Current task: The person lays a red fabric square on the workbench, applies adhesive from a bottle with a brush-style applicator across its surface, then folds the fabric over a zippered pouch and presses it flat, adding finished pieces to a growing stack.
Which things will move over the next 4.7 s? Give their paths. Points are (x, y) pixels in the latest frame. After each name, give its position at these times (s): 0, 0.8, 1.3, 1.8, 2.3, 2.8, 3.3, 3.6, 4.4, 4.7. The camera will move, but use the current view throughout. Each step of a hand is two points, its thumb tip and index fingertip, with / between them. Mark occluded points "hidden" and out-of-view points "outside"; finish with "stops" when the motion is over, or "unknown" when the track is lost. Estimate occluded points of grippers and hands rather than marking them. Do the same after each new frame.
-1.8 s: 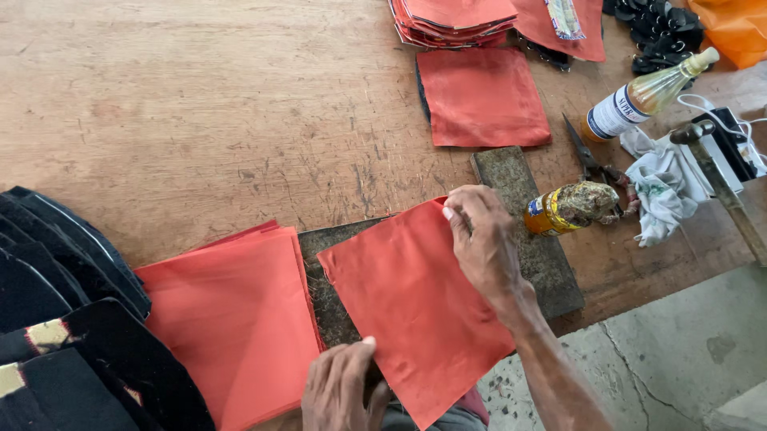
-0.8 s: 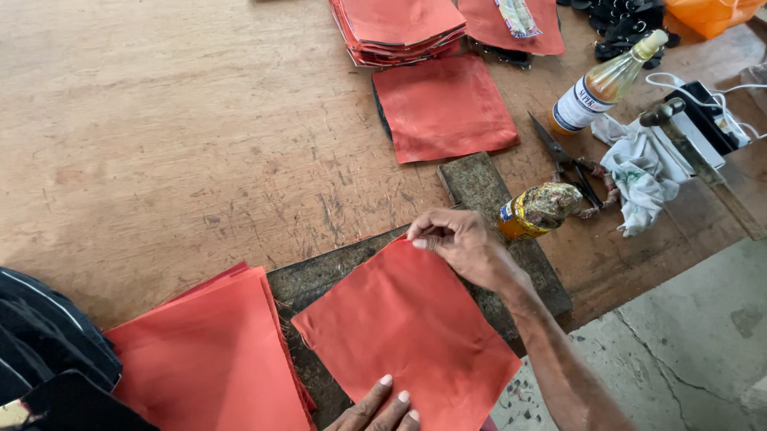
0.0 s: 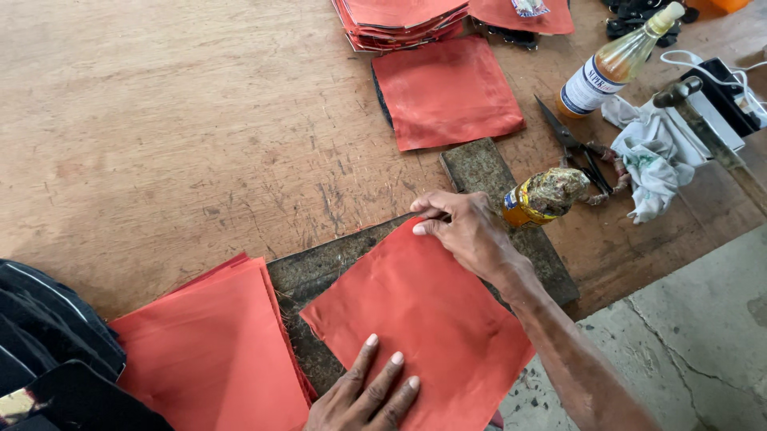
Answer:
red fabric square: (417, 332) (416, 329) (421, 325) (425, 321) (427, 307) (419, 323) (417, 333) (420, 336) (424, 331) (426, 328)
left hand: (395, 407)/(409, 375) (411, 382)/(416, 340) (443, 312)/(424, 259) (441, 303)/(430, 253) (442, 299)/(431, 224) (388, 302)/(359, 250) (378, 320)/(332, 263) (383, 276)/(377, 237) (430, 255)/(429, 240) (439, 257)/(465, 224)
right hand: (416, 228)/(417, 206) (414, 227)/(418, 207) (419, 224)/(422, 203) (421, 223)/(424, 199) (426, 204)/(429, 190) (483, 278)/(496, 235) (466, 298)/(472, 247) (469, 277)/(470, 235) (471, 272)/(471, 230) (475, 266)/(473, 226)

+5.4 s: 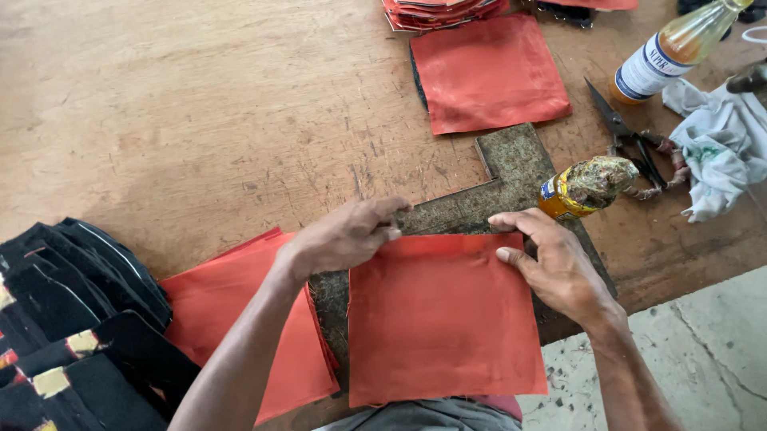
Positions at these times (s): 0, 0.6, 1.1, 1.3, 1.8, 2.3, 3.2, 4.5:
left hand: (394, 234)/(404, 209) (465, 261)/(467, 245) (483, 261)/(486, 255) (473, 254)/(486, 249) (419, 225)/(427, 204) (423, 241)/(424, 207) (425, 251)/(432, 244) (422, 289)/(402, 229)
right hand: (499, 253)/(494, 220) (497, 224)/(482, 216) (520, 223)/(502, 217) (520, 220)/(502, 212) (445, 235)/(448, 230) (450, 249)/(456, 233) (448, 249)/(444, 233) (457, 288)/(453, 240)

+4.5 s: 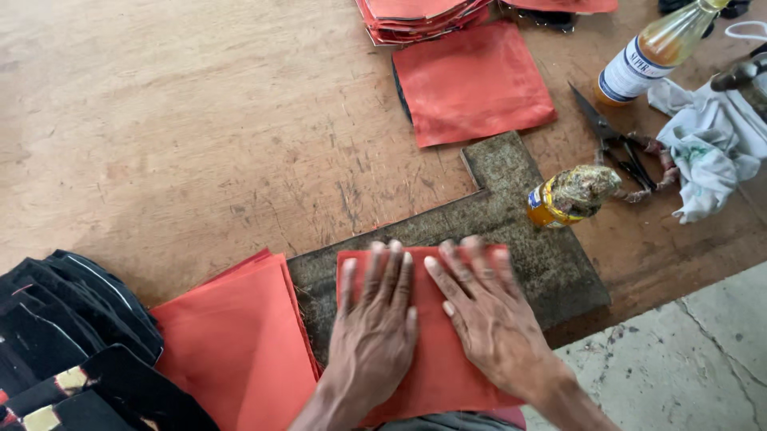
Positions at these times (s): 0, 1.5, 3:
red fabric square: (429, 333) (407, 317) (400, 315)
left hand: (412, 308)/(389, 249) (384, 295)/(373, 255) (403, 382)/(425, 300)
right hand: (447, 306)/(440, 258) (494, 315)/(497, 268) (460, 239)/(464, 216)

